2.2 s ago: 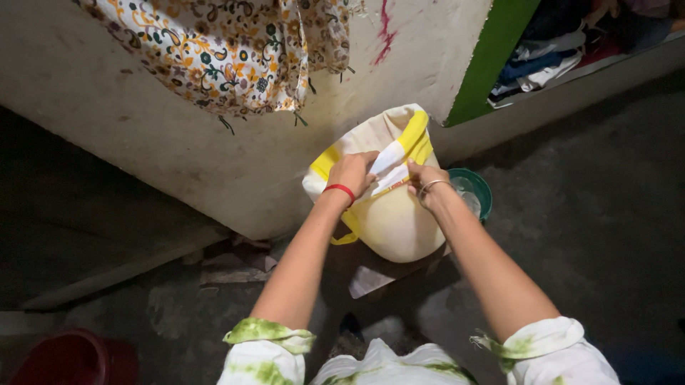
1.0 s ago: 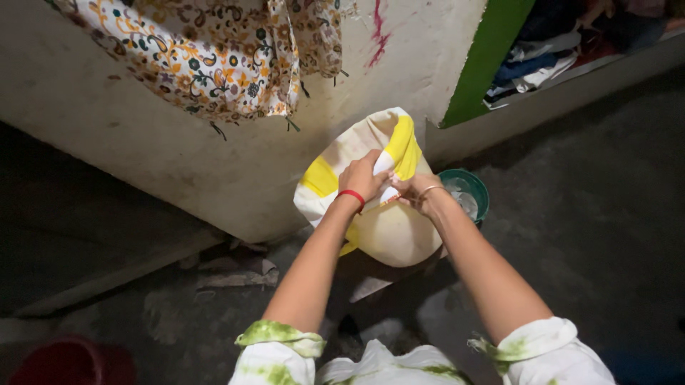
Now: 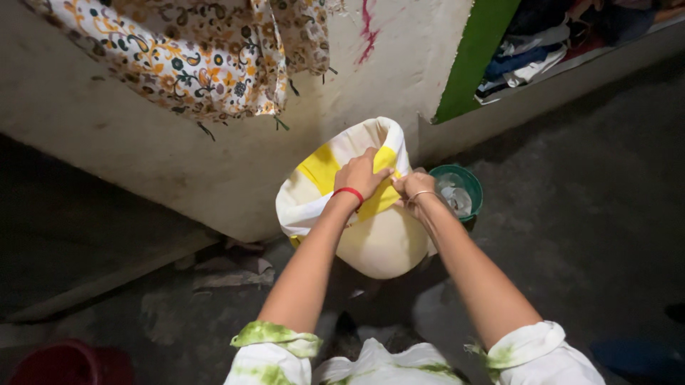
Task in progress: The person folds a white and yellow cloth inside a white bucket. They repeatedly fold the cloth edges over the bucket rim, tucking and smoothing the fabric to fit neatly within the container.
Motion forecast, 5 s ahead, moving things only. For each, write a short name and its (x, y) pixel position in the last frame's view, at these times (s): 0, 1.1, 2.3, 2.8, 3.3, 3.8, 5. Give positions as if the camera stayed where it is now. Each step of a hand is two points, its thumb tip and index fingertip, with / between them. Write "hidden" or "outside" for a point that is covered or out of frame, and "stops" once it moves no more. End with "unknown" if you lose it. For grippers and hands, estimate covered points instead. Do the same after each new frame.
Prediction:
cream-white plastic bucket: (375, 230) (381, 222) (377, 223) (377, 199) (376, 194) (395, 181) (397, 184)
white and yellow cloth bag: (345, 171) (368, 162) (366, 164) (382, 149) (382, 157) (399, 169) (400, 171)
left hand: (393, 170)/(376, 156) (375, 197)/(381, 174) (393, 193)/(388, 178) (392, 199)/(395, 195) (388, 215)/(393, 204) (400, 248)/(389, 233) (378, 248)/(365, 229)
right hand: (392, 178)/(396, 182) (428, 167)/(427, 172) (438, 176)/(447, 162) (439, 199)/(426, 188) (438, 202)/(430, 196) (458, 213)/(455, 210) (418, 255)/(426, 226)

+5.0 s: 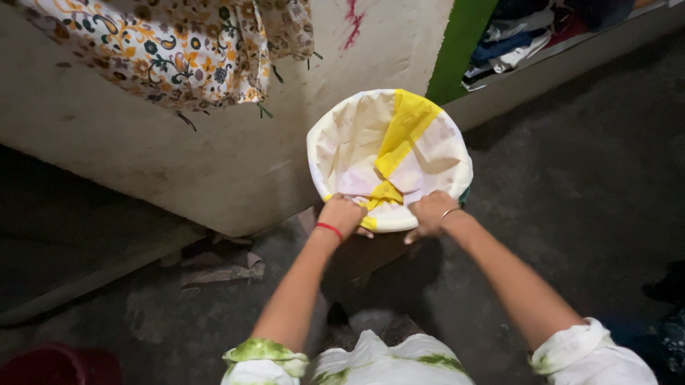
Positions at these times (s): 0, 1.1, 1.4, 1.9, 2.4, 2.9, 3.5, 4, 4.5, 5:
cream-white plastic bucket: (386, 173) (387, 173) (387, 172) (386, 173) (389, 176) (394, 175) stops
white and yellow cloth bag: (390, 160) (390, 161) (388, 160) (388, 161) (391, 163) (397, 163) stops
left hand: (369, 239)/(355, 220) (359, 239)/(344, 222) (365, 248)/(347, 223) (366, 232)/(364, 219) (351, 237)/(348, 215) (365, 227)/(362, 224) (351, 227)/(347, 213) (358, 220)/(356, 216) (359, 227)/(347, 206) (356, 229)/(348, 208)
right hand: (408, 244)/(416, 215) (365, 245)/(376, 229) (377, 246)/(388, 229) (381, 242)/(378, 223) (398, 240)/(394, 225) (373, 243)/(380, 219) (404, 246)/(405, 230) (372, 239)/(371, 226) (404, 245)/(394, 230) (369, 234)/(368, 219)

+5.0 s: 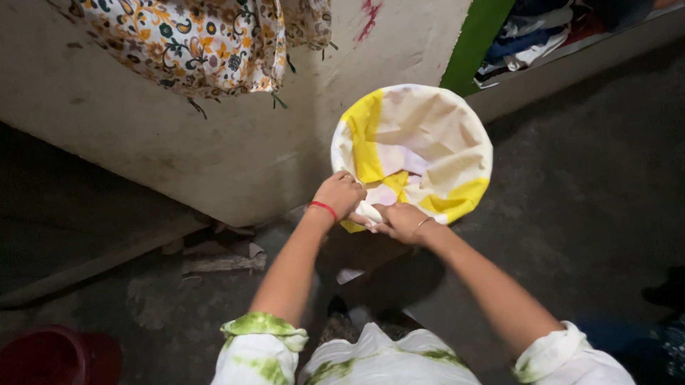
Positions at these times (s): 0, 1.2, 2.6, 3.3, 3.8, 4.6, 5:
cream-white plastic bucket: (408, 169) (408, 177) (405, 153) (425, 163) (416, 166) (402, 213) (400, 230)
white and yellow cloth bag: (411, 157) (411, 165) (408, 140) (379, 156) (366, 161) (377, 167) (382, 174)
left hand: (363, 224)/(355, 202) (357, 219)/(353, 201) (355, 200)/(356, 201) (428, 173)/(414, 147) (390, 179)/(384, 158) (357, 178)/(367, 160) (355, 179)/(368, 163)
right hand: (376, 229)/(376, 213) (400, 236)/(397, 224) (414, 217)/(413, 214) (381, 229)/(377, 219) (402, 217)/(383, 207) (420, 183)/(422, 163) (420, 184)/(423, 164)

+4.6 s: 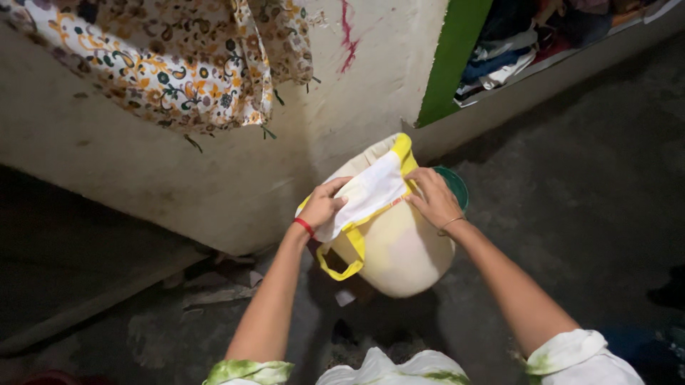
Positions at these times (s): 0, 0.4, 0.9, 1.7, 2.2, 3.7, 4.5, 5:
cream-white plastic bucket: (394, 230) (393, 247) (394, 234) (387, 237) (384, 233) (381, 235) (375, 238) (374, 240)
white and yellow cloth bag: (366, 187) (371, 194) (377, 177) (365, 179) (360, 178) (355, 172) (351, 175) (350, 177)
left hand: (348, 199)/(357, 181) (347, 200)/(358, 184) (353, 177)/(364, 165) (367, 199)/(365, 179) (362, 196)/(353, 165) (346, 180)/(345, 179) (340, 185)/(339, 180) (338, 188)/(340, 181)
right hand: (408, 200)/(409, 181) (408, 201)/(409, 182) (408, 195)/(406, 181) (392, 190)/(392, 173) (386, 184)/(377, 152) (366, 180)/(369, 165) (363, 180)/(365, 167) (369, 188)/(358, 165)

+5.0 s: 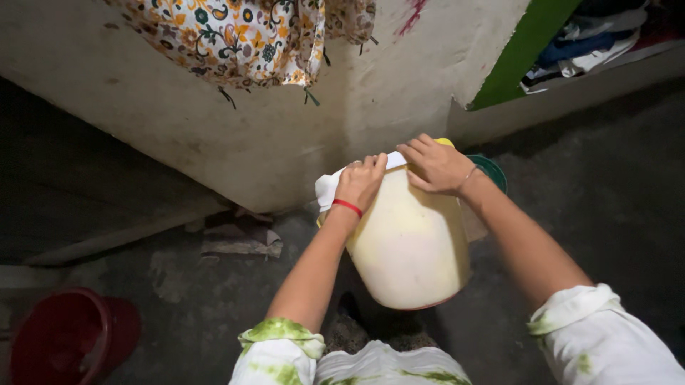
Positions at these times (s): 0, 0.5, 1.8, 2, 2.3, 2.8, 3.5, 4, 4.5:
cream-white plastic bucket: (405, 233) (407, 235) (394, 233) stops
left hand: (375, 169)/(377, 162) (386, 169)/(391, 157) (381, 169)/(388, 148) (382, 170)/(385, 150) (385, 165)/(385, 155) (374, 162)/(376, 157) (374, 162)/(374, 157) (367, 164)/(370, 156) (382, 168)/(379, 160)
right hand: (409, 176)/(403, 148) (420, 164)/(410, 148) (415, 171)/(415, 156) (404, 179)/(410, 152) (400, 178)/(411, 153) (402, 175)/(408, 156) (396, 177)/(402, 156) (396, 178)/(403, 159) (408, 176)/(408, 153)

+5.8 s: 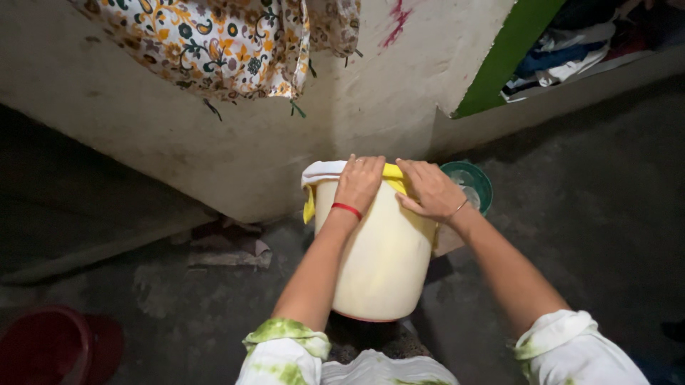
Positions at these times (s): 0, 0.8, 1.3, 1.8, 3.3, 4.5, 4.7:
cream-white plastic bucket: (378, 243) (375, 240) (371, 240) (370, 240) (365, 241) stops
left hand: (379, 174)/(382, 158) (388, 185)/(388, 160) (381, 177)/(381, 157) (374, 171)/(377, 158) (363, 176)/(363, 167) (373, 175)/(367, 157) (362, 168)/(359, 161)
right hand: (401, 194)/(402, 162) (405, 182)/(404, 161) (397, 190)/(403, 162) (396, 188)/(403, 165) (384, 177)/(391, 169) (397, 178)/(394, 161) (390, 184)/(389, 160)

